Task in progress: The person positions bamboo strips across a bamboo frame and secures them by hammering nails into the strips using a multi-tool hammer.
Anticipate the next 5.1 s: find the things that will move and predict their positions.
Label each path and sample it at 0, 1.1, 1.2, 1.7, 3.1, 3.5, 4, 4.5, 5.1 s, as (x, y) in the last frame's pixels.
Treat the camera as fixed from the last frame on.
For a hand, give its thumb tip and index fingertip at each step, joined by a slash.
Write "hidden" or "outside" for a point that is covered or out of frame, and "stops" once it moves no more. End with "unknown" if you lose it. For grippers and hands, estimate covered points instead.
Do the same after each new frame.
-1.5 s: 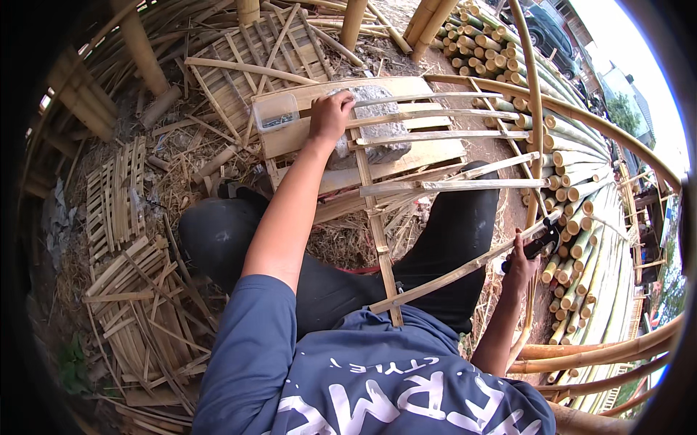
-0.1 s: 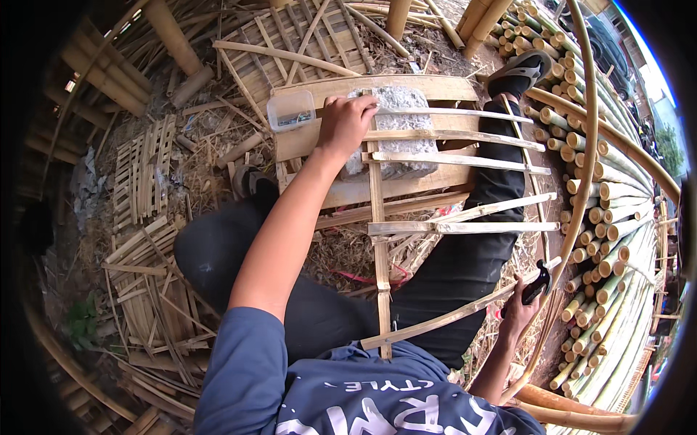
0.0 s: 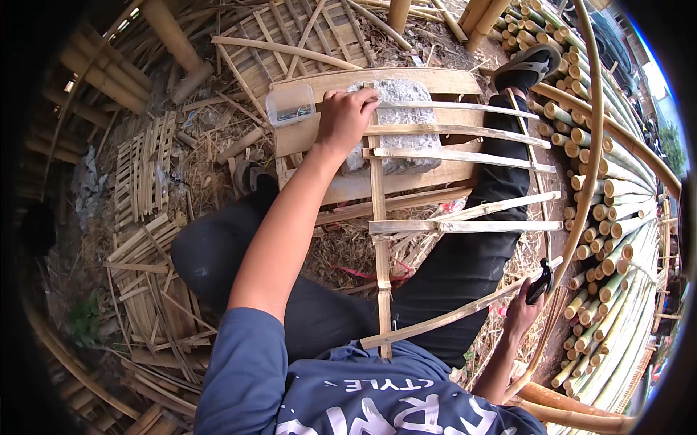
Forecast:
black multi-tool hammer: (539, 284) (594, 145) (575, 128) (525, 99) (408, 84) (406, 80) (393, 91) (398, 89) (406, 80)
bamboo slat frame: (452, 191) (451, 194) (447, 193) (445, 194) (442, 198) (439, 196) (441, 191) (439, 197) (436, 194)
left hand: (378, 102)/(377, 96) (377, 102)/(375, 93) (378, 101)/(375, 95) (377, 100)/(371, 96) (376, 100)/(368, 98) (373, 99)/(366, 98) (379, 101)/(371, 100) (375, 100)/(368, 99) (374, 103)/(363, 96)
right hand: (531, 279)/(528, 282) (579, 158)/(581, 151) (559, 142)/(561, 134) (515, 119)/(518, 104) (413, 109)/(418, 79) (407, 102)/(415, 76) (405, 106)/(408, 77) (406, 113)/(410, 83) (406, 104)/(417, 77)

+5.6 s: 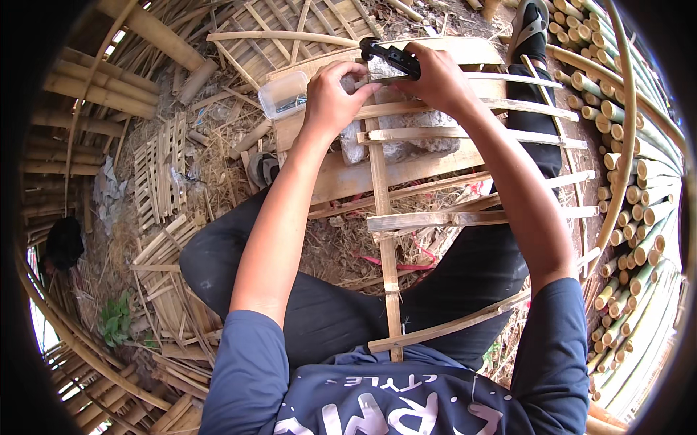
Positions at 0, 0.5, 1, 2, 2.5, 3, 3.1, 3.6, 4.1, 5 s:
black multi-tool hammer: (393, 58) (392, 61) (386, 62) (389, 61) (391, 61) (409, 56) (409, 46) (399, 56) (396, 61) (403, 52)
left hand: (376, 85)/(363, 72) (367, 81)/(354, 68) (363, 98)/(354, 98) (414, 118)/(371, 75) stops
right hand: (394, 83)/(406, 53) (394, 81)/(408, 65) (388, 83)/(401, 65) (392, 79)/(406, 68) (394, 82)/(403, 71) (421, 73)/(434, 61) (420, 69)/(431, 57) (412, 77)/(415, 55) (414, 83)/(411, 53) (408, 81)/(406, 53)

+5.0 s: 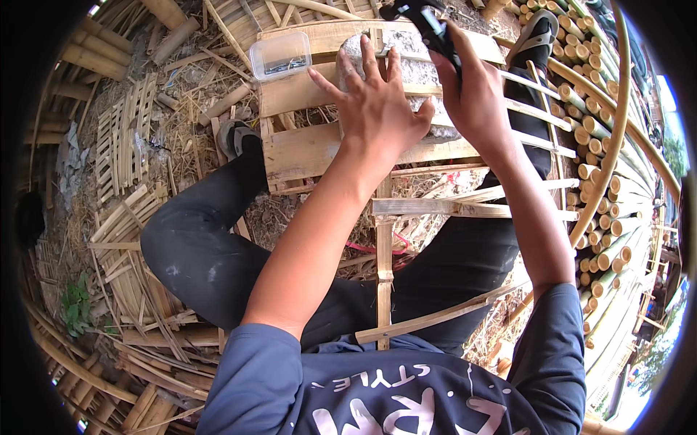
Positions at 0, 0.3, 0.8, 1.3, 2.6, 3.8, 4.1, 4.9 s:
black multi-tool hammer: (431, 27) (414, 36) (427, 39) (450, 30) (422, 34) (416, 39) (423, 34) (411, 42)
right hand: (429, 56)/(434, 28) (420, 62)/(423, 29) (431, 68)/(438, 36) (450, 50)/(459, 14) (428, 57)/(433, 15) (436, 71)/(424, 30) (440, 72)/(431, 28) (437, 78)/(417, 42)

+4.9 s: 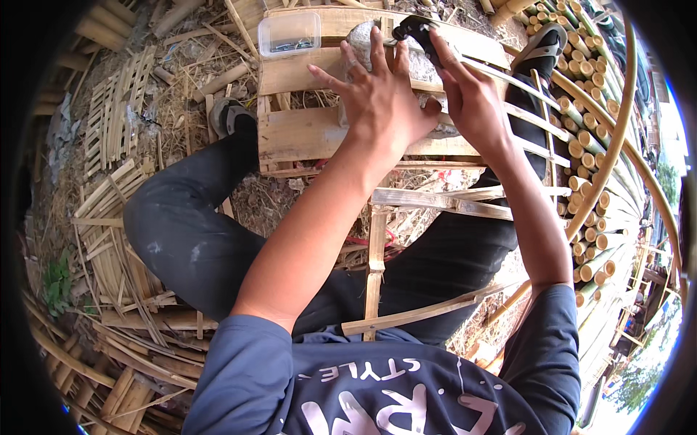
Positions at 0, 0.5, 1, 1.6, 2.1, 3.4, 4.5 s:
black multi-tool hammer: (424, 38) (428, 34) (459, 31) (449, 46) (485, 28) (628, 60) (474, 30)
right hand: (444, 76)/(430, 38) (446, 74)/(438, 34) (462, 66)/(470, 25) (449, 74)/(454, 41) (482, 63)/(497, 19) unknown

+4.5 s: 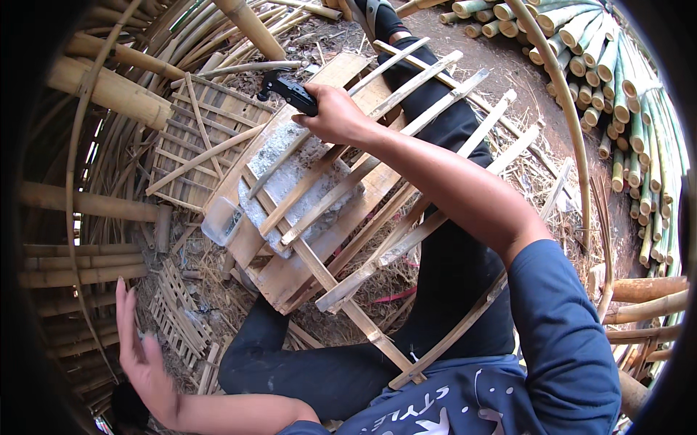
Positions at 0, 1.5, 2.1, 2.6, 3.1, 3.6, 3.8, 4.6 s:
bamboo slat frame: (397, 212) (389, 201) (384, 205) (386, 211) (388, 201) (388, 204) stops
small metal nail: hidden hidden hidden (215, 161) (239, 188) (242, 181) (238, 181) (247, 174)
left hand: (137, 429)/(105, 348) (259, 173)/(248, 169) (245, 165)/(245, 156) (216, 155)/(215, 153) (239, 189)/(236, 193) (238, 184)/(239, 175) (235, 182)/(234, 173) (247, 179)/(242, 171)

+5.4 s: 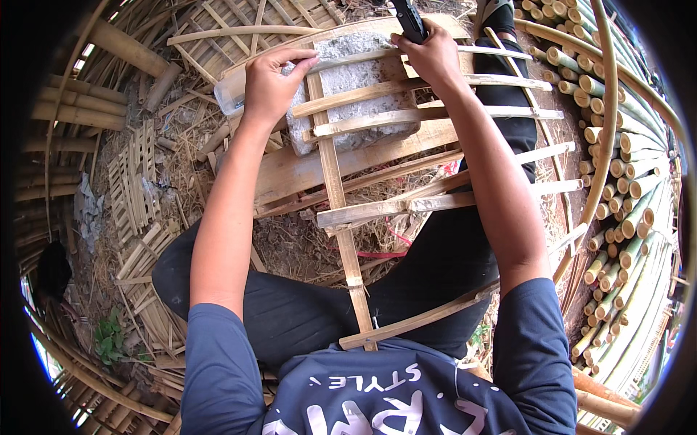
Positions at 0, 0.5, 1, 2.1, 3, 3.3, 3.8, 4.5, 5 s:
black multi-tool hammer: (408, 18) (409, 17) (409, 18) (420, 8) (346, 36) (333, 32) (329, 30) (341, 38) (330, 51)
left hand: (313, 59)/(315, 50) (314, 61)/(307, 44) (316, 63)/(311, 56) (318, 63)/(312, 65) (326, 64)/(317, 67) (325, 63)/(318, 67) (325, 62)/(316, 66) (322, 65)/(314, 64) (308, 66)/(302, 62)
right hand: (392, 39)/(407, 37) (392, 39)/(406, 34) (392, 40)/(406, 36) (400, 23)/(418, 31) (364, 64)/(347, 27) (358, 64)/(333, 25) (352, 57)/(331, 17) (360, 62)/(341, 25) (353, 77)/(332, 38)

